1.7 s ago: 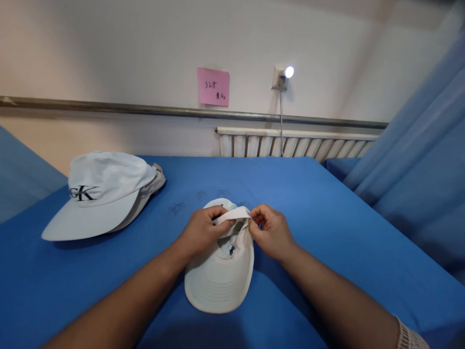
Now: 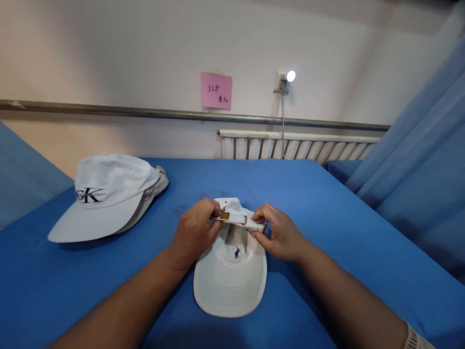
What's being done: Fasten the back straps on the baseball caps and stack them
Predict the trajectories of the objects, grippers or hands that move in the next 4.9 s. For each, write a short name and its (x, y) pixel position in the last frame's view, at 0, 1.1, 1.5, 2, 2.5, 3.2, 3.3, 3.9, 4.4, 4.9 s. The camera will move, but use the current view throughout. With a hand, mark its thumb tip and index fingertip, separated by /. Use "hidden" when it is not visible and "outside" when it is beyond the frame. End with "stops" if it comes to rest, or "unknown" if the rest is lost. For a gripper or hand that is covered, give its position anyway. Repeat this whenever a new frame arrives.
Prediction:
white cap with navy polo logo: (232, 259) (235, 260) (235, 261) (234, 260) (233, 259) (235, 257) (237, 254) (249, 253) (248, 249) (242, 247)
left hand: (216, 216)/(218, 218) (241, 230)/(245, 221) (241, 229)/(245, 221) (233, 222)/(235, 220) (224, 216)/(228, 213) (210, 205)/(211, 203) (205, 204)/(207, 201) (232, 222)/(238, 209) (220, 208)/(220, 208) (215, 201)/(216, 201)
right hand: (256, 233)/(255, 225) (252, 230)/(247, 222) (254, 228)/(250, 224) (254, 231)/(250, 221) (253, 226)/(256, 221) (257, 230)/(258, 229) (259, 230)/(257, 224) (260, 220)/(254, 215) (269, 208)/(265, 203) unknown

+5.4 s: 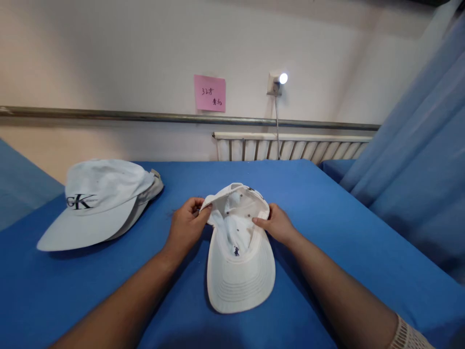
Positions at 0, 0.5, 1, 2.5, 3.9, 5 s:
white cap with navy polo logo: (240, 248) (247, 232) (223, 247) (236, 252) (231, 247) (237, 250)
left hand: (212, 205)/(210, 208) (213, 206)/(207, 200) (247, 231)/(249, 225) (226, 214)/(228, 217) (235, 203)/(236, 195) (241, 199)/(234, 194)
right hand: (254, 220)/(262, 213) (268, 206)/(271, 203) (244, 232)/(243, 221) (248, 221)/(248, 208) (241, 222)/(242, 207) (267, 206)/(265, 205)

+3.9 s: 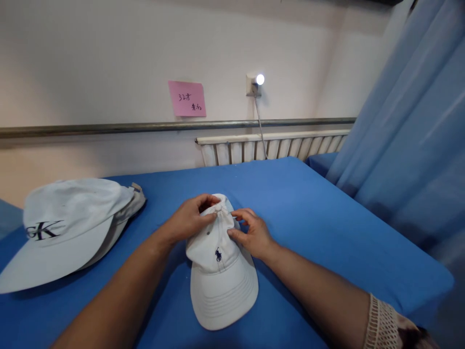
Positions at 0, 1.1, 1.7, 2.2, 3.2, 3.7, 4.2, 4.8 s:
white cap with navy polo logo: (219, 260) (225, 263) (224, 264) (241, 258) (246, 258) (245, 252) stops
left hand: (220, 213)/(220, 204) (224, 208)/(218, 203) (223, 206)/(219, 204) (225, 210)/(222, 212) (233, 222)/(232, 225) (207, 203)/(209, 203) (214, 209)/(215, 209) (223, 215)/(218, 213)
right hand: (229, 231)/(229, 216) (254, 212)/(252, 211) (243, 220)/(244, 226) (251, 211)/(251, 216) (248, 208)/(250, 217) (253, 208)/(253, 212) (258, 206)/(257, 209) (254, 209)/(251, 204)

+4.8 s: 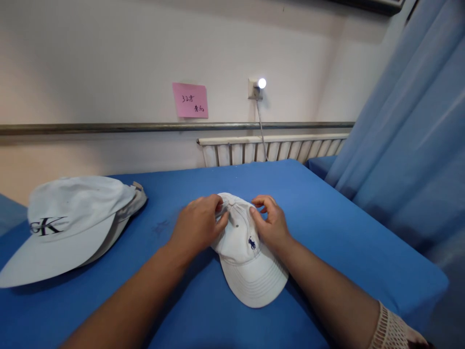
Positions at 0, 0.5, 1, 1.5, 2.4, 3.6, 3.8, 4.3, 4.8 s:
white cap with navy polo logo: (246, 248) (249, 250) (250, 250) (252, 251) (251, 258) stops
left hand: (225, 214)/(219, 211) (235, 215)/(233, 209) (228, 210)/(221, 209) (233, 217)/(231, 212) (240, 215)/(232, 215) (233, 206)/(229, 205) (236, 209)/(234, 200) (224, 207)/(226, 201) (233, 210)/(232, 192)
right hand: (254, 208)/(252, 204) (246, 212)/(240, 213) (260, 199)/(251, 207) (252, 204)/(256, 217) (244, 220)/(242, 221) (257, 204)/(259, 204) (251, 211)/(253, 207) (253, 209)/(253, 212) (253, 209)/(252, 212)

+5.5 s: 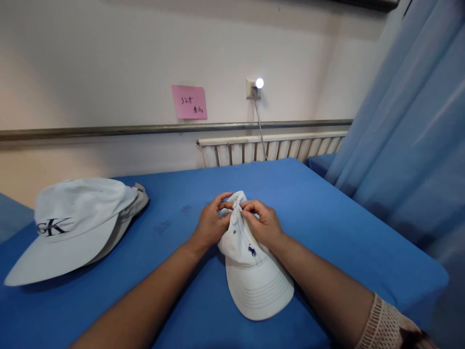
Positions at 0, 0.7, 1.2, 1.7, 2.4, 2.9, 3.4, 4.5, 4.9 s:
white cap with navy polo logo: (251, 256) (263, 224) (280, 189) (276, 188) (275, 191) (278, 196) stops
white cap with CK logo: (73, 227) (73, 227) (73, 227) (73, 227) (73, 227) (73, 227) (71, 223) (194, 191) (205, 212)
left hand: (236, 212)/(232, 194) (226, 207)/(224, 191) (231, 220)/(234, 211) (231, 222)/(236, 216) (230, 223)/(236, 217) (216, 224)/(220, 213) (115, 227)/(70, 215) (153, 214)/(153, 197) (176, 222)/(186, 208)
right hand: (244, 213)/(244, 216) (272, 190)/(270, 193) (288, 163)/(287, 166) (290, 219)/(277, 199) (289, 225)/(272, 215) (244, 247)/(234, 246) (221, 274)/(209, 273) (232, 232)/(238, 208) (239, 223)/(238, 216)

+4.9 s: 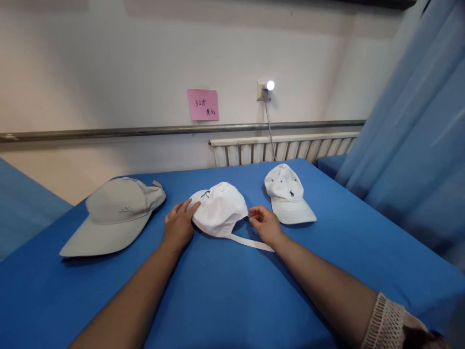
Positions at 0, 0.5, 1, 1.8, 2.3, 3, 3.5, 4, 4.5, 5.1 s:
white cap with CK logo: (217, 207) (220, 204) (221, 204) (225, 215) (224, 215) (221, 213) (221, 212) (221, 213) stops
left hand: (190, 215)/(200, 203) (228, 226)/(230, 208) (227, 228)/(233, 219) (228, 245)/(235, 247) (232, 237)/(237, 226) (235, 242)/(242, 239) (230, 240)/(238, 237) (229, 241)/(234, 238) (240, 258)/(242, 251) (233, 258)/(230, 261)
right hand: (249, 218)/(248, 212) (254, 225)/(243, 224) (259, 216)/(253, 211) (252, 241)/(246, 243) (234, 264)/(235, 239) (241, 246)/(243, 242) (241, 248)/(238, 244) (248, 250)/(239, 244) (249, 250)/(244, 247) (254, 249)/(244, 249)

